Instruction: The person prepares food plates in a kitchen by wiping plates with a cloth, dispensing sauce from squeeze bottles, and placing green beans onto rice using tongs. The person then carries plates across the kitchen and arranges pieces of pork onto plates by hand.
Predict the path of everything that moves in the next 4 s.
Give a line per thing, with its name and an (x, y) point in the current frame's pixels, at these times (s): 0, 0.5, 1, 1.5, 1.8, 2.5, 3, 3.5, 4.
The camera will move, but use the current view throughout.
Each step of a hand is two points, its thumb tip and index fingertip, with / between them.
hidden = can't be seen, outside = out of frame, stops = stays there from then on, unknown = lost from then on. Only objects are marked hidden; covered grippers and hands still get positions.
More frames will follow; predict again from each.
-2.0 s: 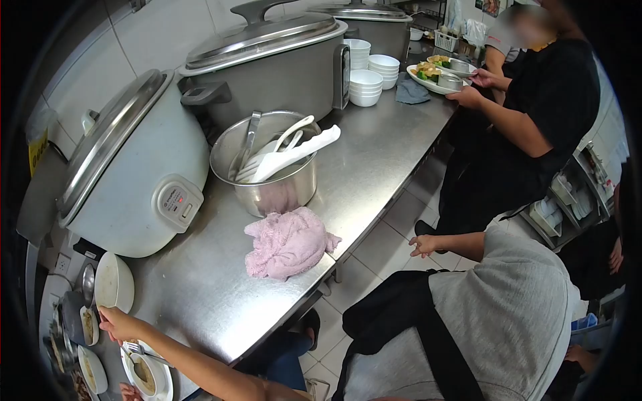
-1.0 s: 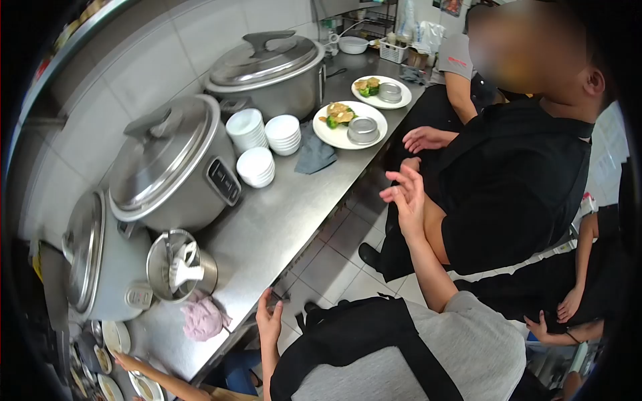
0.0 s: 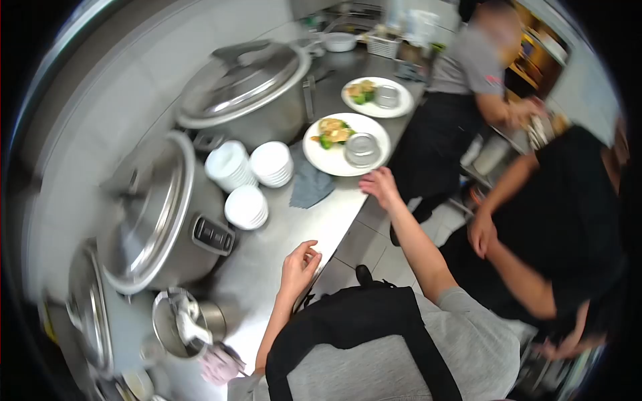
white plate with food and metal bowl: (346, 144) (355, 151) (312, 248) (268, 292) stops
pink cloth: (221, 364) (221, 364) (214, 367) (209, 371) stops
blue-gray cloth: (310, 183) (310, 183) (310, 183) (310, 183) (310, 183) (318, 212) (320, 206) (309, 214) (308, 222)
left hand: (319, 254)/(315, 241) (279, 320)/(268, 316) (223, 361)/(210, 360) (210, 375)/(193, 369) (265, 350)/(256, 343) (315, 238)/(282, 226) (260, 271)/(236, 262) (285, 326)/(268, 328) (287, 334)/(272, 334)
right hand: (371, 167)/(372, 165) (389, 167)/(384, 158) (361, 250)/(352, 238) (307, 296)/(299, 283) (316, 250)/(316, 248) (318, 203)/(314, 204) (319, 163)/(323, 167) (304, 249)/(291, 258) (317, 266)/(305, 274)

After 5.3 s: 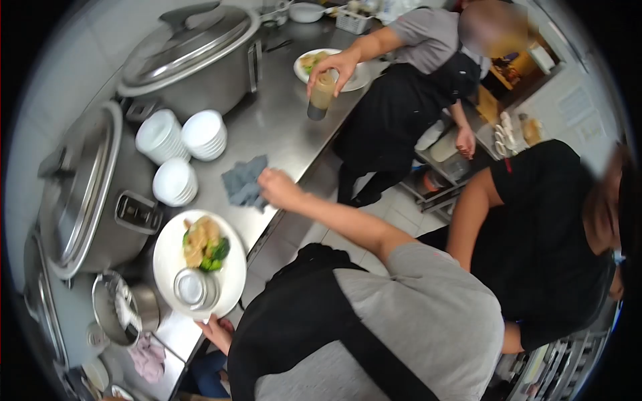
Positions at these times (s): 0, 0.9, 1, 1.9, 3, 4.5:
blue-gray cloth: (246, 182) (237, 187) (235, 188) (217, 199) (240, 206) (219, 216)
left hand: (209, 311)/(193, 310) (199, 309)/(181, 297) (199, 310)/(181, 298) (214, 306)/(197, 304) (197, 321)/(179, 322) (192, 329)/(181, 325)
right hand: (261, 194)/(262, 182) (229, 213)/(222, 209) (231, 218)/(227, 214) (228, 216)/(218, 209) (234, 205)/(228, 203) (164, 233)/(159, 241)

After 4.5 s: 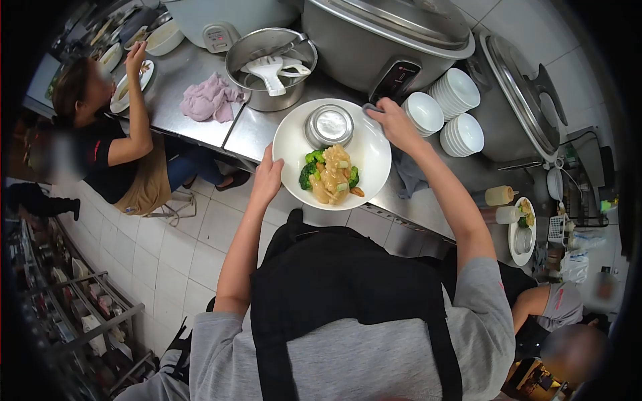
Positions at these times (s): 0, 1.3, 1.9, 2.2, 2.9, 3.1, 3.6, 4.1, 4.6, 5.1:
white plate with food and metal bowl: (332, 154) (329, 155) (350, 153) stops
blue-gray cloth: (406, 170) (419, 167) (418, 183) (421, 210) (443, 187) stops
amber squeeze bottle of dark sauce: (494, 196) (494, 196) (494, 196) (494, 196) (494, 196) (497, 196) (459, 178) (409, 183) (447, 162) (446, 169)
left hand: (279, 157)/(275, 141) (281, 153)/(283, 137) (351, 199)/(351, 196) (402, 218)/(396, 208) (467, 209)/(474, 168) (489, 207)/(498, 174) (463, 199)/(470, 160) (413, 213)/(398, 159) (270, 251)/(257, 238) (271, 255)/(270, 259)
right hand: (381, 115)/(370, 109) (404, 179)/(392, 171) (401, 191)/(407, 175) (428, 207)/(436, 199) (500, 212)/(515, 218) (492, 205)/(507, 204) (500, 220)/(518, 228) (390, 207)/(402, 163) (438, 164)/(449, 138) (440, 187)/(459, 156)

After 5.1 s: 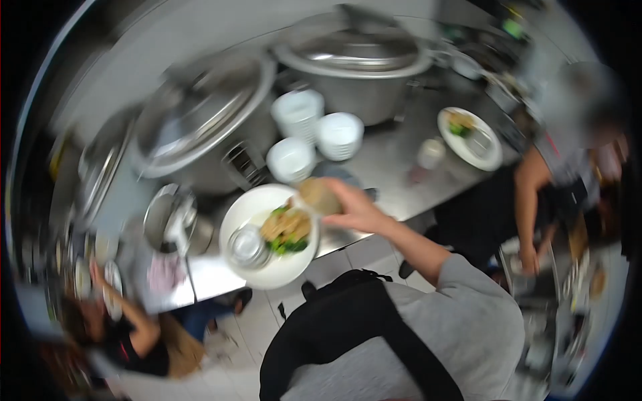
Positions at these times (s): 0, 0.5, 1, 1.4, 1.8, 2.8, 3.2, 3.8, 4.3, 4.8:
amber squeeze bottle of dark sauce: (321, 197) (317, 181) (304, 203) (290, 198) (318, 193) (366, 140) (379, 134) stops
translucent squeeze bottle of red sauce: (426, 160) (426, 160) (426, 160) (426, 160) (426, 160) (426, 160) (426, 160) (424, 161) (319, 195) (292, 198)
left hand: (298, 339)/(302, 342) (271, 304)/(270, 299) (388, 351)/(387, 353) (372, 348)/(368, 348) (386, 347)/(381, 349) (357, 348)/(353, 349) (353, 349)/(349, 350) (360, 353)/(354, 353) (359, 346)/(353, 345) (372, 348)/(368, 348)
right hand: (326, 217)/(318, 180) (324, 199)/(312, 163) (319, 209)/(290, 195) (303, 199)/(277, 198) (327, 192)/(306, 191) (355, 148)/(366, 124) (372, 138)/(390, 115) (414, 163)/(427, 145) (334, 193)/(311, 183) (296, 195)/(282, 199)

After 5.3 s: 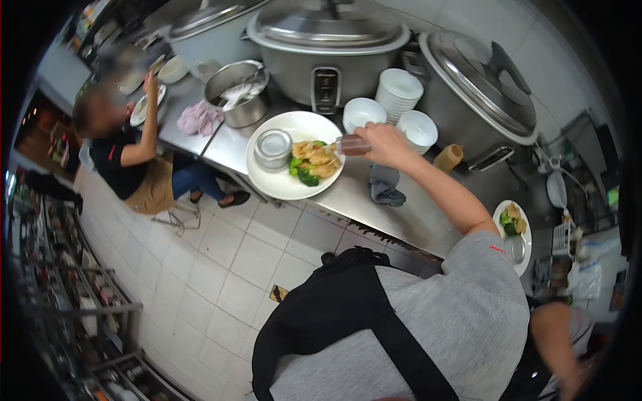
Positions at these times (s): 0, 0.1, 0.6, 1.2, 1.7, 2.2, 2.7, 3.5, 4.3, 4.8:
white plate with food and metal bowl: (295, 155) (295, 155) (295, 155) (290, 159) (359, 197) (478, 257) (536, 234) (518, 230) stops
white plate with food and metal bowl: (513, 237) (513, 237) (513, 237) (513, 237) (522, 247) (543, 270) (518, 257) (325, 190) (300, 164) (300, 164)
amber squeeze bottle of dark sauce: (446, 159) (446, 159) (446, 159) (446, 159) (446, 159) (446, 159) (446, 159) (446, 159) (446, 159) (381, 136)
translucent squeeze bottle of red sauce: (362, 144) (360, 154) (472, 185) (464, 176) stops
left hand: (282, 304)/(280, 301) (282, 298)/(280, 295) (249, 194)/(254, 191) (252, 182)/(254, 167) (299, 213)/(303, 189) (442, 244)/(451, 231) (498, 221)/(503, 225) (265, 199)/(279, 193) (265, 188)/(264, 179) (236, 209)/(237, 203)
right hand: (370, 150)/(363, 133) (368, 166)/(364, 145) (462, 183)/(480, 181) (489, 251)/(485, 253) (500, 259)/(502, 257) (518, 298)/(520, 287) (495, 303)/(499, 291) (359, 228)/(360, 212) (443, 167)/(461, 169) (365, 144)/(378, 118)

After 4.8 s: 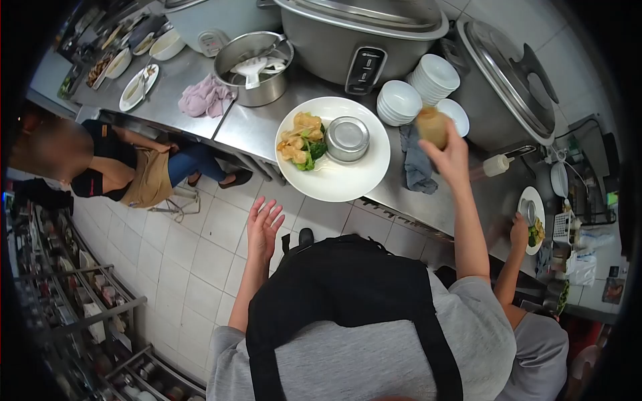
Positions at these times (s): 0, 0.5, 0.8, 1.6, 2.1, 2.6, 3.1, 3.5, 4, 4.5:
amber squeeze bottle of dark sauce: (432, 130) (348, 144) (355, 118) (380, 154) (504, 186) (494, 165) stops
translucent squeeze bottle of red sauce: (491, 167) (491, 167) (491, 167) (491, 167) (491, 167) (486, 157) (467, 134) (361, 142) (360, 131) (436, 159)
left hand: (266, 204)/(263, 195) (260, 214)/(257, 202) (256, 215)/(254, 204) (297, 203)/(294, 190) (316, 209)/(314, 200) (303, 215)/(301, 205) (277, 208)/(276, 197) (268, 205)/(268, 193) unknown
right hand: (422, 139)/(435, 113) (344, 151)/(329, 127) (349, 120)/(339, 109) (375, 166)/(383, 134) (504, 181)/(520, 183) (484, 161)/(499, 162) (452, 130)/(474, 123) (356, 147)/(346, 128) (352, 127)/(346, 121) (427, 167)/(436, 143)

